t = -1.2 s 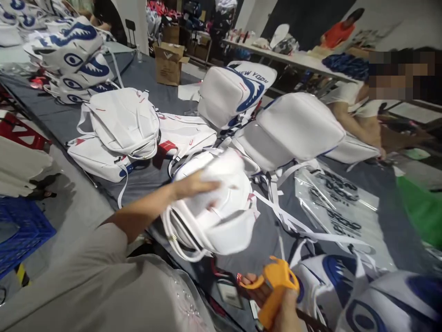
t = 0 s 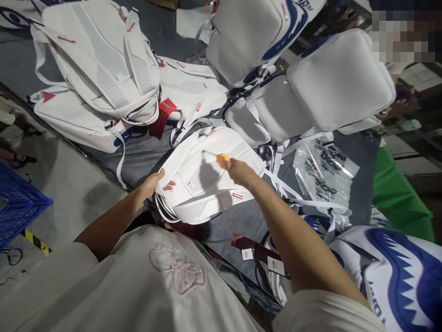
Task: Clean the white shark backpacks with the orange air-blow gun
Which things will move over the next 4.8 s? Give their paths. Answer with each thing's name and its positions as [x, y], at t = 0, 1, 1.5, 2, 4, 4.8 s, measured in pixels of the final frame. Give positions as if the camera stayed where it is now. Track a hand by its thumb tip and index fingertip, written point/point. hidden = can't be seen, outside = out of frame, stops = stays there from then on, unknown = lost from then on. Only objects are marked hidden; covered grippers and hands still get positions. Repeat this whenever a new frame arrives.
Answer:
orange air-blow gun: [223, 161] [206, 190] [210, 205] [116, 267] [213, 206] [243, 191]
left hand: [164, 167]/[171, 175] [174, 181]/[173, 190] [178, 186]/[176, 185] [181, 182]/[182, 185] unknown
right hand: [227, 155]/[230, 164] [211, 190]/[212, 196] [213, 205]/[212, 202] [136, 254]/[132, 240] [208, 223]/[205, 216] [245, 195]/[249, 197]

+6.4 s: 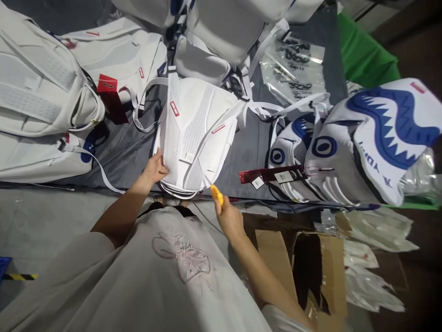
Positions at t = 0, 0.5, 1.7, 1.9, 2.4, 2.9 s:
orange air-blow gun: [217, 195] [210, 181] [216, 189] [217, 211] [195, 219] [207, 226]
left hand: [161, 147]/[171, 151] [161, 143]/[176, 148] [164, 144]/[179, 150] [161, 144]/[177, 150] [172, 154]/[176, 154] [192, 176]/[206, 161]
right hand: [213, 199]/[217, 200] [208, 181]/[212, 181] [214, 196]/[218, 195] [214, 218]/[215, 216] [194, 227]/[196, 227] [203, 230]/[204, 226]

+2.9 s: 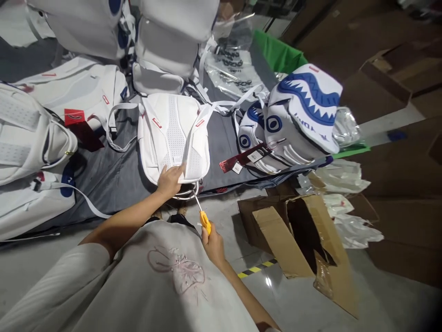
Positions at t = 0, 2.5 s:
orange air-blow gun: [205, 221] [201, 189]
white shark backpack: [174, 140] [164, 146]
left hand: [178, 180]/[186, 162] [167, 134]/[166, 137]
right hand: [203, 226]/[203, 222] [203, 187]/[208, 185]

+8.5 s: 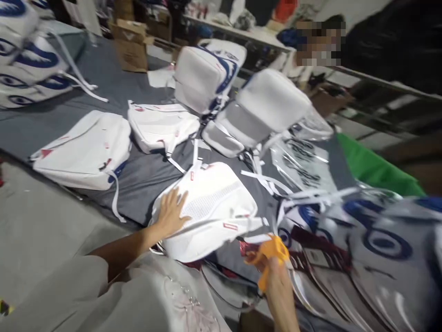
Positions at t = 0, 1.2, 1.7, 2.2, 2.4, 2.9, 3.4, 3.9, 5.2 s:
orange air-blow gun: [271, 254] [215, 201] [241, 198] [254, 232] [258, 267] [247, 246] [188, 262] [195, 258] [193, 269]
white shark backpack: [206, 210] [200, 204] [197, 201] [205, 200] [205, 203] [207, 202] [207, 200] [212, 200] [213, 201]
left hand: [189, 218]/[187, 197] [160, 188]/[167, 197] [181, 211]/[185, 195] [199, 251]/[208, 228] [195, 221]/[196, 217] [202, 236]/[206, 221] [171, 190]/[173, 194] [180, 190]/[189, 200] [181, 190]/[190, 202]
right hand: [263, 246]/[253, 235] [210, 196]/[211, 210] [233, 202]/[237, 214] [252, 228]/[255, 242] [260, 254]/[256, 270] [250, 247]/[250, 250] [186, 264]/[186, 269] [190, 260]/[196, 265] [190, 268]/[193, 274]

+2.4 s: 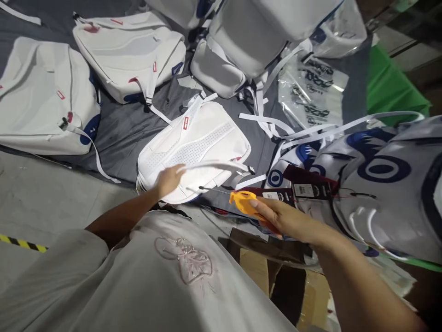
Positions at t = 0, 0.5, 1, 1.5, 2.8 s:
orange air-blow gun: [245, 202] [236, 185] [181, 208] [188, 203] [188, 212]
left hand: [183, 172]/[185, 168] [192, 185]/[195, 170] [154, 145]/[157, 149] [163, 143]/[175, 152] [162, 141]/[176, 154]
right hand: [248, 191]/[244, 204] [239, 186]/[239, 189] [178, 210]/[180, 213] [184, 206]/[190, 209] [184, 212]/[188, 215]

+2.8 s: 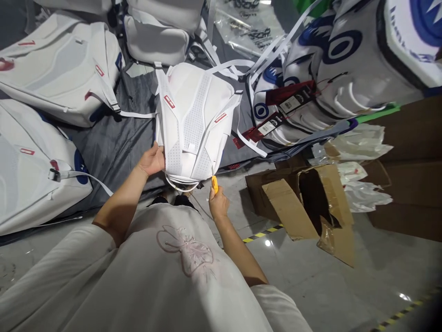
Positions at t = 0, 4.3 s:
orange air-blow gun: [215, 184] [221, 167]
white shark backpack: [195, 122] [171, 125]
left hand: [159, 137]/[176, 142] [159, 107]/[165, 112]
right hand: [212, 187]/[216, 187] [219, 169]/[225, 174]

